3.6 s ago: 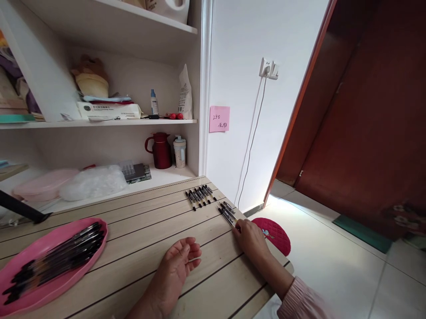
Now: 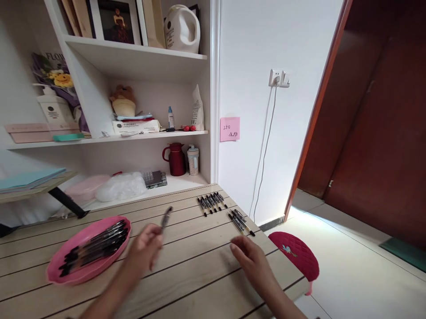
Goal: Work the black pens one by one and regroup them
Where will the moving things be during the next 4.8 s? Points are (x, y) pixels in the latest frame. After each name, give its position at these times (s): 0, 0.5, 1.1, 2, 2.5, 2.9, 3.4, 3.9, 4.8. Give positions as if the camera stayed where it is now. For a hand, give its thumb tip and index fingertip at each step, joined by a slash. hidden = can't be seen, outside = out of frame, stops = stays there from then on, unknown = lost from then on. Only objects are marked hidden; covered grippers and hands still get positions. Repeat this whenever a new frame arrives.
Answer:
black gel pen: (162, 229) (192, 243) (188, 251) (188, 251) (187, 251) (188, 252) (187, 250) (186, 251) (186, 254)
black pen cap: (167, 214) (194, 229) (197, 224) (201, 218) (199, 219) (200, 219) (203, 216) (203, 227) (215, 230)
left hand: (162, 236)/(160, 235) (197, 239)/(198, 235) (194, 240)/(194, 237) (191, 237)/(196, 239) (192, 237)/(195, 239) (192, 238)/(195, 240) (190, 239)/(193, 237) (190, 239)/(192, 239) (189, 241)/(192, 240)
right hand: (233, 243)/(231, 247) (195, 214)/(193, 219) (192, 216)/(195, 224) (191, 219)/(192, 224) (191, 219)/(193, 224) (191, 219)/(194, 223) (193, 217)/(193, 218) (205, 230)/(201, 232) (214, 217)/(213, 220)

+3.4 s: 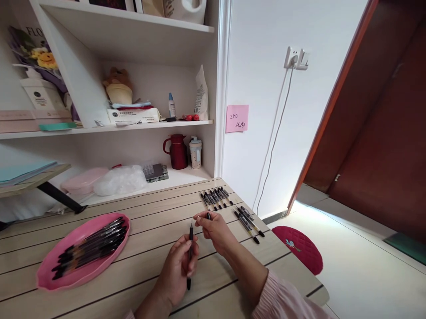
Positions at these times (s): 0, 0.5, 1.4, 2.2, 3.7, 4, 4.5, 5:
black pen cap: (209, 216) (208, 226) (221, 231) (233, 222) (236, 223) stops
right hand: (197, 217)/(197, 218) (209, 229)/(206, 230) (220, 216)/(218, 219) (238, 227)/(236, 226) (248, 235)/(247, 232) (245, 233)/(243, 232) (244, 221)/(247, 226) (243, 225)/(246, 228)

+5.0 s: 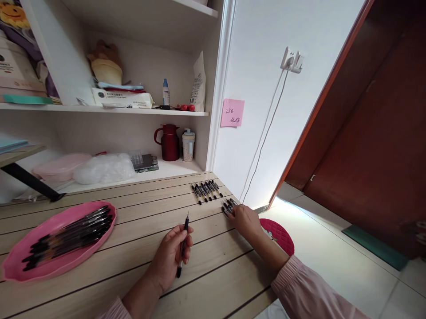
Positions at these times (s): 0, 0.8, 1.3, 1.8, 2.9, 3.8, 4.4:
black gel pen: (183, 246) (183, 246) (183, 246) (187, 247) (227, 218) stops
left hand: (188, 232)/(192, 232) (188, 231)/(192, 232) (189, 231)/(193, 232) (192, 233)/(191, 229) (192, 233)/(194, 230) (193, 234)/(195, 231) (196, 250)/(197, 247)
right hand: (231, 215)/(234, 218) (239, 211)/(240, 217) (236, 218)/(236, 221) (205, 245)/(207, 249) (233, 226)/(234, 228) (245, 238)/(248, 245) (246, 242)/(247, 250)

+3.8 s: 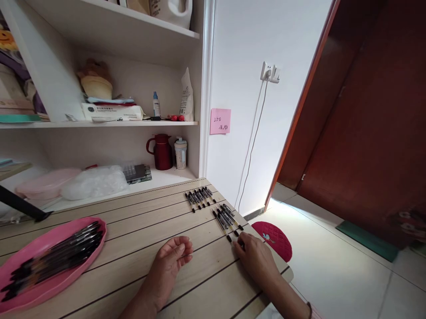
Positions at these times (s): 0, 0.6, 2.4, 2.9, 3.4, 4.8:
black gel pen: hidden hidden hidden (182, 263) (178, 256) (176, 265)
black pen cap: hidden hidden hidden (187, 234) (181, 225) (213, 223)
left hand: (185, 244)/(188, 241) (189, 260)/(190, 257) unknown
right hand: (238, 243)/(241, 251) (239, 248)/(241, 256) (238, 251)/(240, 259) (183, 228)/(180, 240) (182, 214)/(177, 223) (219, 227)/(221, 228)

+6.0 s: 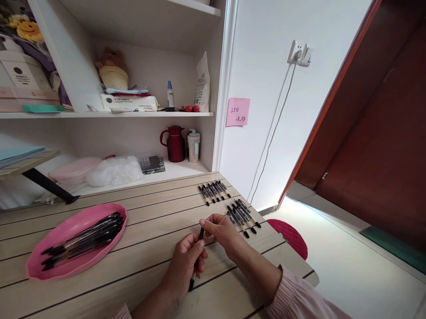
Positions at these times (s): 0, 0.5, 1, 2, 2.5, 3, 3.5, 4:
right hand: (201, 220)/(206, 228) (200, 223)/(204, 232) (203, 222)/(201, 227) (201, 222)/(200, 227) (218, 207)/(217, 206) (240, 230)/(243, 236) stops

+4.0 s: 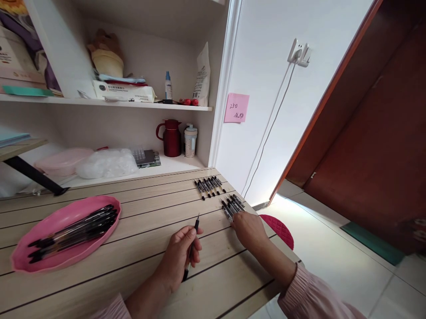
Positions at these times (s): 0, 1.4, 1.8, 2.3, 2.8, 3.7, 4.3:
black gel pen: (191, 249) (191, 248) (194, 249) (212, 233) (226, 219) stops
left hand: (197, 230)/(202, 232) (198, 230)/(203, 230) (198, 229)/(201, 230) (198, 231)/(199, 222) (200, 232)/(207, 230) (201, 232)/(209, 232) (204, 234)/(212, 234)
right hand: (234, 223)/(237, 227) (242, 225)/(248, 231) (250, 231)/(251, 239) (221, 243)/(221, 252) (232, 229)/(232, 233) (254, 233)/(254, 239) (241, 235)/(244, 240)

